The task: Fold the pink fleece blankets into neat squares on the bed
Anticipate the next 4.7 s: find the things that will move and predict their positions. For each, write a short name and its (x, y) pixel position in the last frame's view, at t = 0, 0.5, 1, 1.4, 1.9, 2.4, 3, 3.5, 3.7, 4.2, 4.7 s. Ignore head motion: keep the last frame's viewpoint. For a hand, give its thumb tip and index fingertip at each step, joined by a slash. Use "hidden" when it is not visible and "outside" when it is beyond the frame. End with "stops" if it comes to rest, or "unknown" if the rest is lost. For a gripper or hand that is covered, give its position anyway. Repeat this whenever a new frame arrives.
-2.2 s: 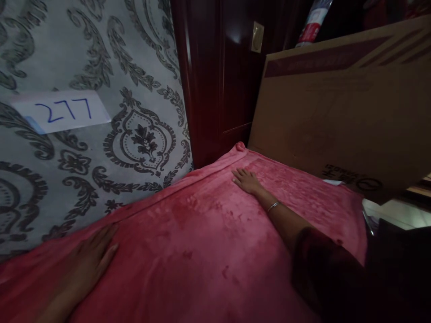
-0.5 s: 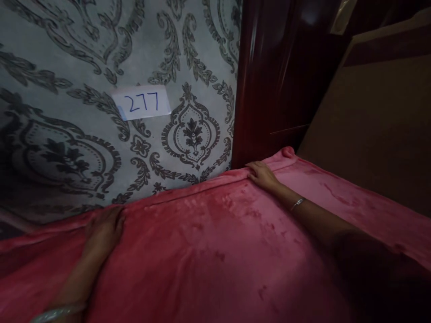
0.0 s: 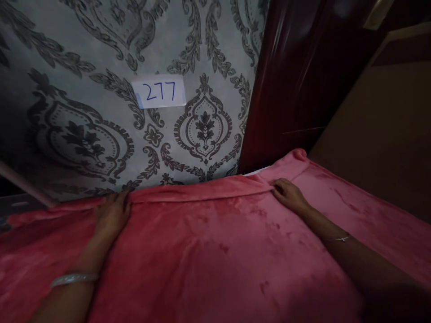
pink fleece blanket: (242, 265) (244, 262) (245, 261) (255, 268) stops
left hand: (129, 200)/(127, 193) (127, 203)/(126, 202) (120, 197)/(112, 187) (158, 211)/(158, 199) (154, 212)/(156, 201) (234, 299)/(221, 252) outside outside/(226, 273) outside/(247, 292) (147, 273)/(134, 247) (131, 277)/(120, 256)
right hand: (273, 188)/(269, 186) (274, 188)/(268, 182) (257, 189)/(257, 170) (252, 200)/(246, 188) (252, 200)/(245, 188) (227, 246)/(219, 227) (226, 254)/(219, 231) (227, 251)/(218, 231) stops

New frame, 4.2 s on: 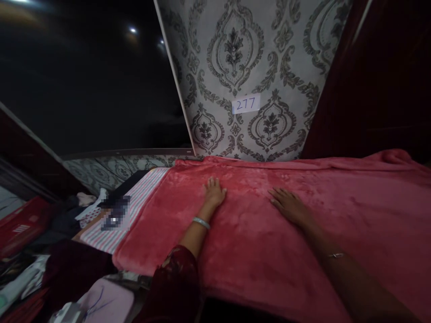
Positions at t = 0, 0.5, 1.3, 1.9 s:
left hand: (225, 190)/(219, 180) (218, 191)/(212, 183) (242, 217)/(239, 202) (262, 262)/(268, 236)
right hand: (271, 199)/(267, 192) (270, 199)/(267, 190) (274, 214)/(271, 203) (278, 261)/(268, 234)

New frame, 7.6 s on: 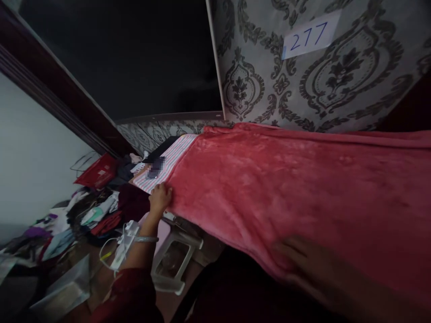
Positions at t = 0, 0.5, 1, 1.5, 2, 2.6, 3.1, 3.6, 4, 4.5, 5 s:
pink fleece blanket: (317, 197) (319, 204) (320, 202) (311, 206) (306, 201) (293, 191) (288, 185) (283, 185) (286, 193) (285, 186) (290, 190)
left hand: (170, 188)/(165, 184) (163, 182)/(160, 181) (156, 183)/(157, 187) (160, 185)/(158, 192) (165, 180)/(162, 185) (189, 154)/(188, 152) (191, 155)/(193, 152) (186, 146)/(188, 144) (179, 140)/(180, 138) (179, 141)/(181, 139) (198, 148)/(200, 145)
right hand: (286, 270)/(270, 249) (278, 266)/(255, 240) (285, 268)/(263, 247) (295, 275)/(265, 248) (294, 246)/(284, 241) (298, 168)/(296, 169) (295, 171)/(293, 171) (294, 170)/(292, 169) (235, 166)/(236, 150) (233, 156)/(231, 159) (231, 155)/(229, 159)

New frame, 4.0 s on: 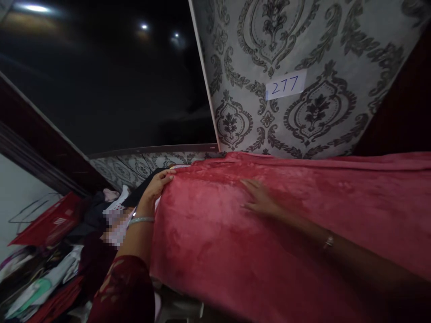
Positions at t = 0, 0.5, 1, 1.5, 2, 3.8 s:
pink fleece blanket: (310, 233) (307, 225) (312, 229) (340, 230) (351, 229) (365, 248)
left hand: (175, 177)/(175, 174) (174, 178)/(175, 175) (196, 184)/(197, 179) (224, 180)/(225, 185) (222, 171)/(222, 176) (233, 210)/(233, 211)
right hand: (242, 203)/(239, 183) (236, 190)/(235, 194) (235, 189)/(233, 194) (262, 193)/(258, 182) (359, 211)/(352, 188) unknown

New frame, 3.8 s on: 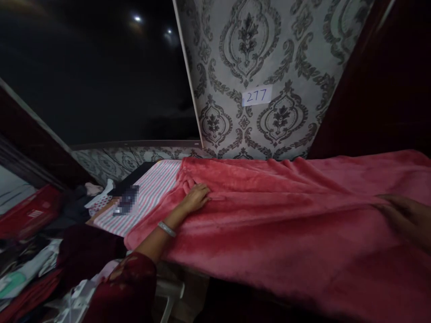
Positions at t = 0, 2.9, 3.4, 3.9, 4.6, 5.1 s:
pink fleece blanket: (296, 220) hidden (283, 206) (275, 204) (259, 209) (259, 213)

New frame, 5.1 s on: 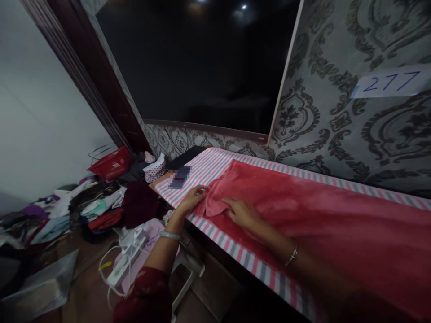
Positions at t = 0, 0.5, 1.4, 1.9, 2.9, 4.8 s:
pink fleece blanket: (350, 247) (339, 244) (309, 226) (290, 205) (303, 218) (389, 230)
left hand: (208, 197)/(208, 190) (201, 201)/(202, 198) (200, 204)/(199, 208) (195, 192)/(193, 196) (195, 187)/(194, 184) unknown
right hand: (227, 211)/(219, 202) (217, 206)/(211, 202) (244, 164)/(244, 160) (236, 148)/(236, 149) (252, 167)/(250, 160) unknown

